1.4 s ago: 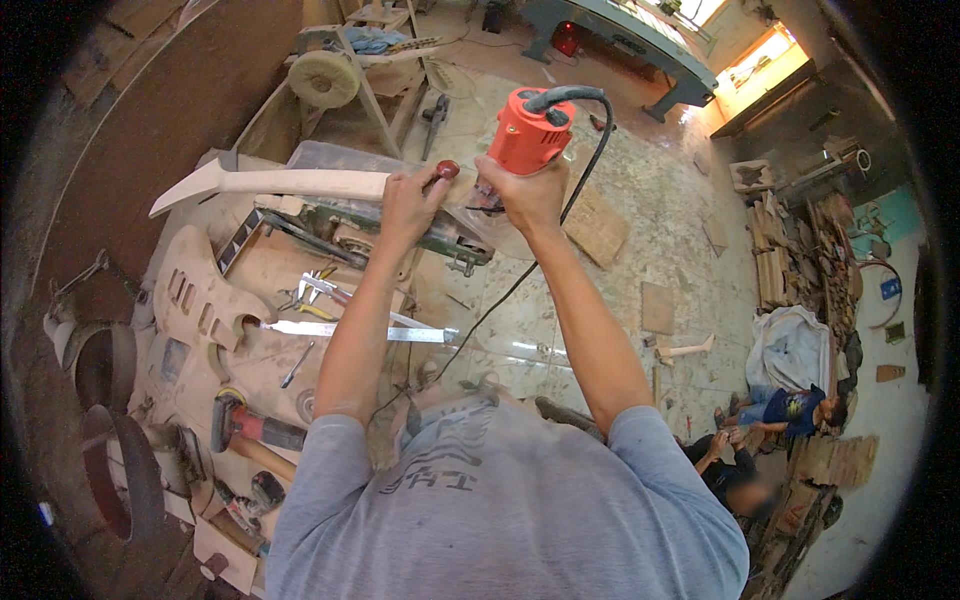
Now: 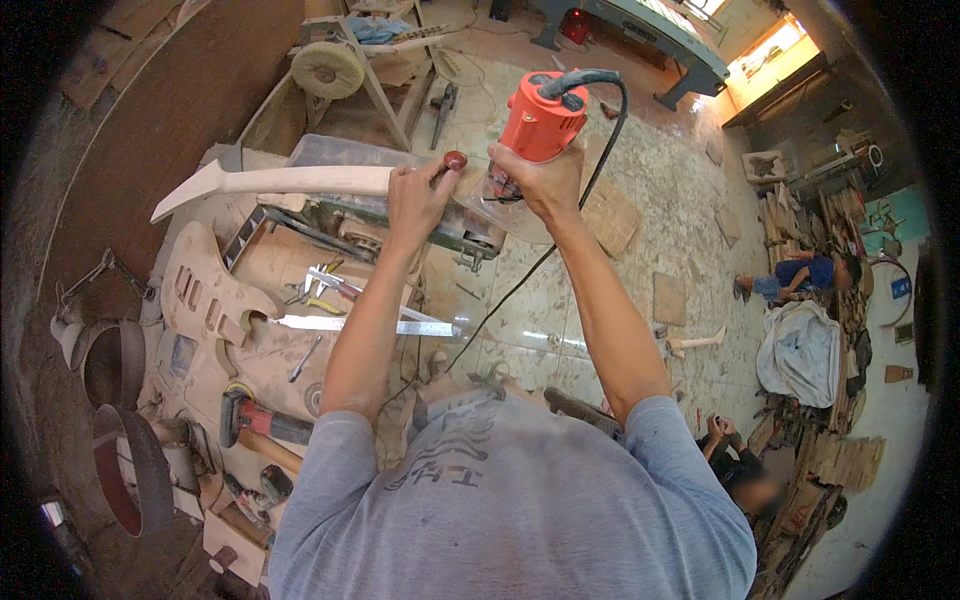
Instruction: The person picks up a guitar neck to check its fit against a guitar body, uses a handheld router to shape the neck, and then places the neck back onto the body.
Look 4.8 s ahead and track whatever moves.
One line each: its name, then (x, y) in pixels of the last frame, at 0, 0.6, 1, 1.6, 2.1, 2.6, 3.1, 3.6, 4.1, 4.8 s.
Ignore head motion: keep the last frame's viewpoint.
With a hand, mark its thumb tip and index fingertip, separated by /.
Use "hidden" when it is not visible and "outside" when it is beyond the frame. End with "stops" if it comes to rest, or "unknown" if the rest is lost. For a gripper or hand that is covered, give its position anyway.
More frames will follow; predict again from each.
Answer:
orange handheld router: (540, 126) (539, 127) (535, 127) (535, 127) (538, 126) (538, 117) (534, 108) (534, 103) (530, 100) (535, 110)
right hand: (494, 148)/(514, 137) (491, 149)/(512, 135) (486, 150)/(507, 122) (488, 152)/(510, 125) (492, 151)/(515, 134) (493, 142)/(514, 125) (493, 135)/(511, 97) (494, 128)/(508, 93) (492, 128)/(505, 97) (494, 133)/(512, 110)

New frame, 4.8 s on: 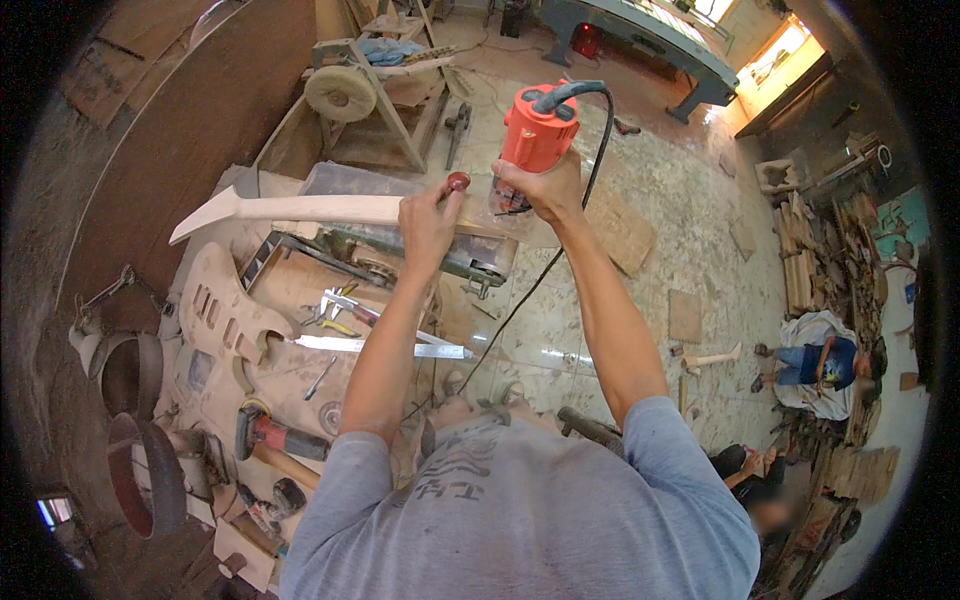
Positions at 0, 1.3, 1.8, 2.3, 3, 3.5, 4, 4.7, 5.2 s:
orange handheld router: (537, 136) (717, 267) (691, 263) (685, 279) (688, 332) (676, 340) (676, 333) (674, 317) (631, 182)
left hand: (461, 192)/(451, 180) (440, 195)/(443, 184) (455, 249)/(468, 199) (457, 242)/(469, 192) (478, 242)/(486, 196) (469, 250)/(486, 202) (482, 255)/(487, 208) (480, 230)/(473, 207) (457, 210)/(456, 194)
right hand: (495, 164)/(513, 139) (699, 246)/(722, 239) (681, 248)/(693, 244) (672, 264)/(689, 259) (680, 312)/(699, 311) (671, 322)/(685, 325) (670, 313)/(684, 317) (666, 300)/(682, 303) (589, 192)/(613, 164)

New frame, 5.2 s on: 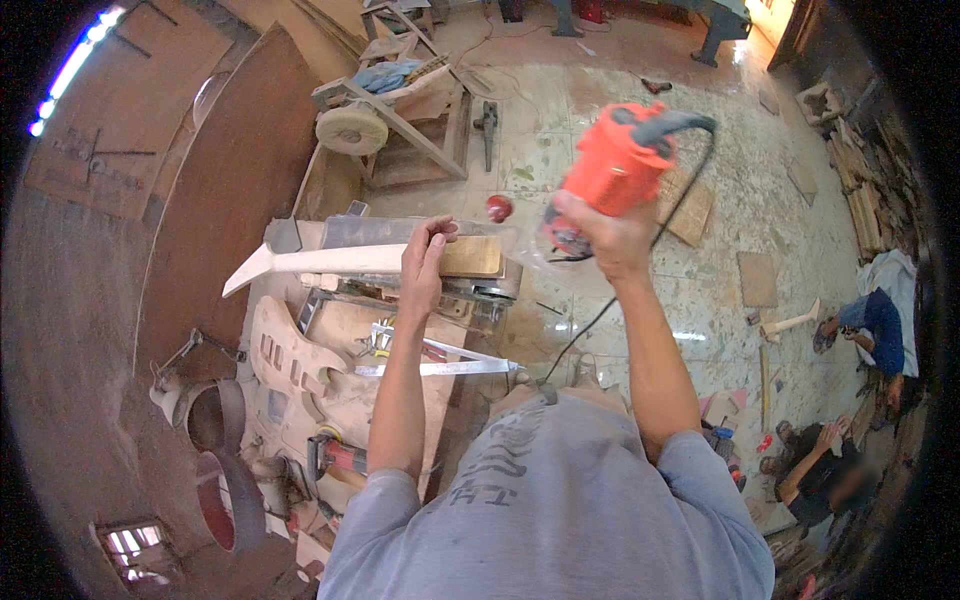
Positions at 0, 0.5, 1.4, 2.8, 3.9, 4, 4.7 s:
orange handheld router: (612, 172) (502, 163) (496, 154) (496, 154) (498, 154) (499, 155) (512, 168)
right hand: (562, 200)/(588, 156) (467, 214)/(484, 183) (463, 206)/(472, 167) (463, 208)/(467, 161) (462, 208)/(472, 169) (463, 209)/(472, 170) (466, 219)/(485, 187)

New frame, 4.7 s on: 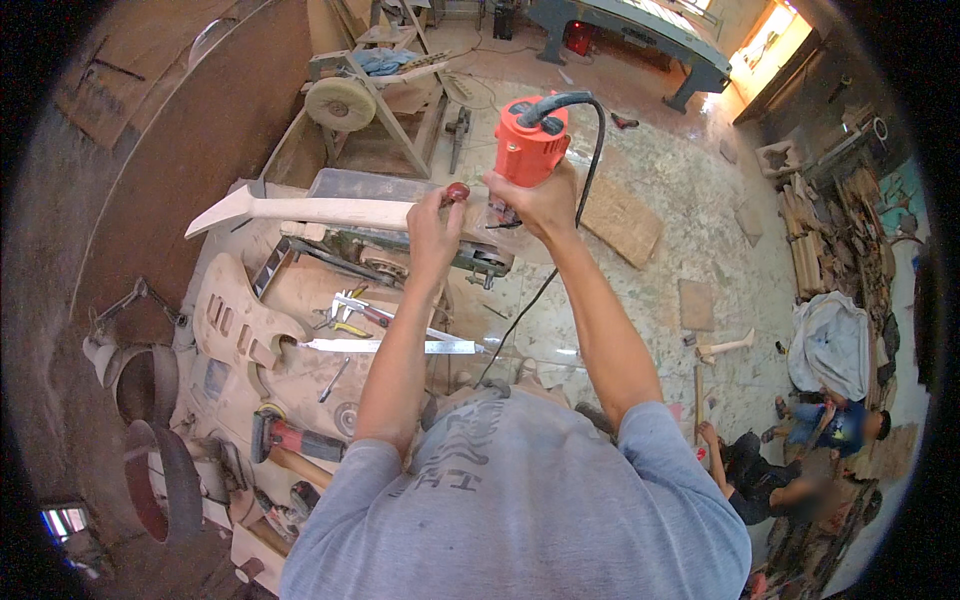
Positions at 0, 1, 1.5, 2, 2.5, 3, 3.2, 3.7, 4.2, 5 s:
orange handheld router: (530, 148) (539, 161) (679, 223) (632, 277) (631, 274) (625, 285) (621, 287) (622, 272) (564, 307) (377, 349)
left hand: (461, 204)/(456, 193) (466, 205)/(464, 190) (382, 174)/(399, 166) (720, 296)/(723, 265) (692, 273)/(697, 256) (685, 268)/(690, 252) (680, 265)/(684, 249) (646, 320)/(649, 292) (413, 470)/(407, 467) (408, 529)/(409, 528)
right hand: (487, 180)/(507, 157) (489, 187)/(517, 171) (659, 203)/(692, 191) (632, 264)/(648, 246) (618, 274)/(629, 256) (612, 277)/(622, 261) (609, 280)/(618, 264) (600, 279)/(607, 267) (562, 291)/(555, 293) (358, 334)/(355, 342)

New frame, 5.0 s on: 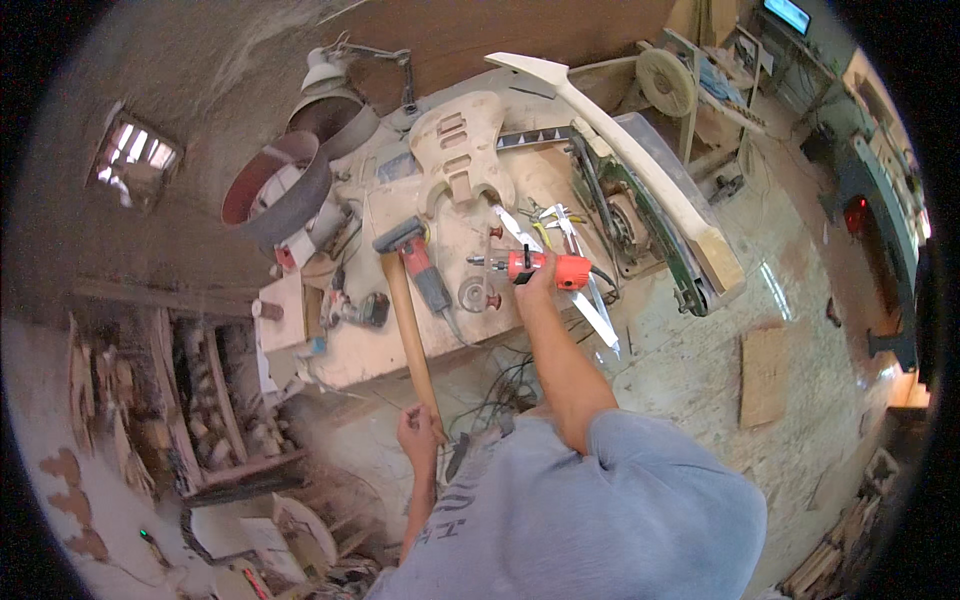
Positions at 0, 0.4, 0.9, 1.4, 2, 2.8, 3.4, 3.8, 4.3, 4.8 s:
orange handheld router: (550, 270) (529, 266) (535, 262) (541, 262) (541, 262) (541, 262) (541, 262) (541, 262) (541, 262) (533, 262)
pale wooden guitar neck: (638, 159) (638, 159) (638, 159) (643, 147) (597, 137) (340, 356) (352, 371) (340, 393) (345, 390) (345, 338)
left hand: (423, 406)/(423, 406) (441, 408)/(438, 406) (447, 377)/(443, 370) (481, 373)/(478, 364) (459, 357)/(461, 348) (326, 345)/(348, 351) (334, 363)/(356, 368) (336, 381)/(353, 377) (329, 372)/(338, 363) (327, 314)/(338, 309)
right hand: (550, 246)/(540, 250) (531, 242)/(520, 255) (516, 263)/(511, 277) (690, 238)/(717, 223) (645, 260)/(650, 253) (521, 360)/(512, 349) (563, 333)/(542, 343) (559, 349)/(544, 358) (556, 355)/(548, 361) (550, 262)/(548, 267)

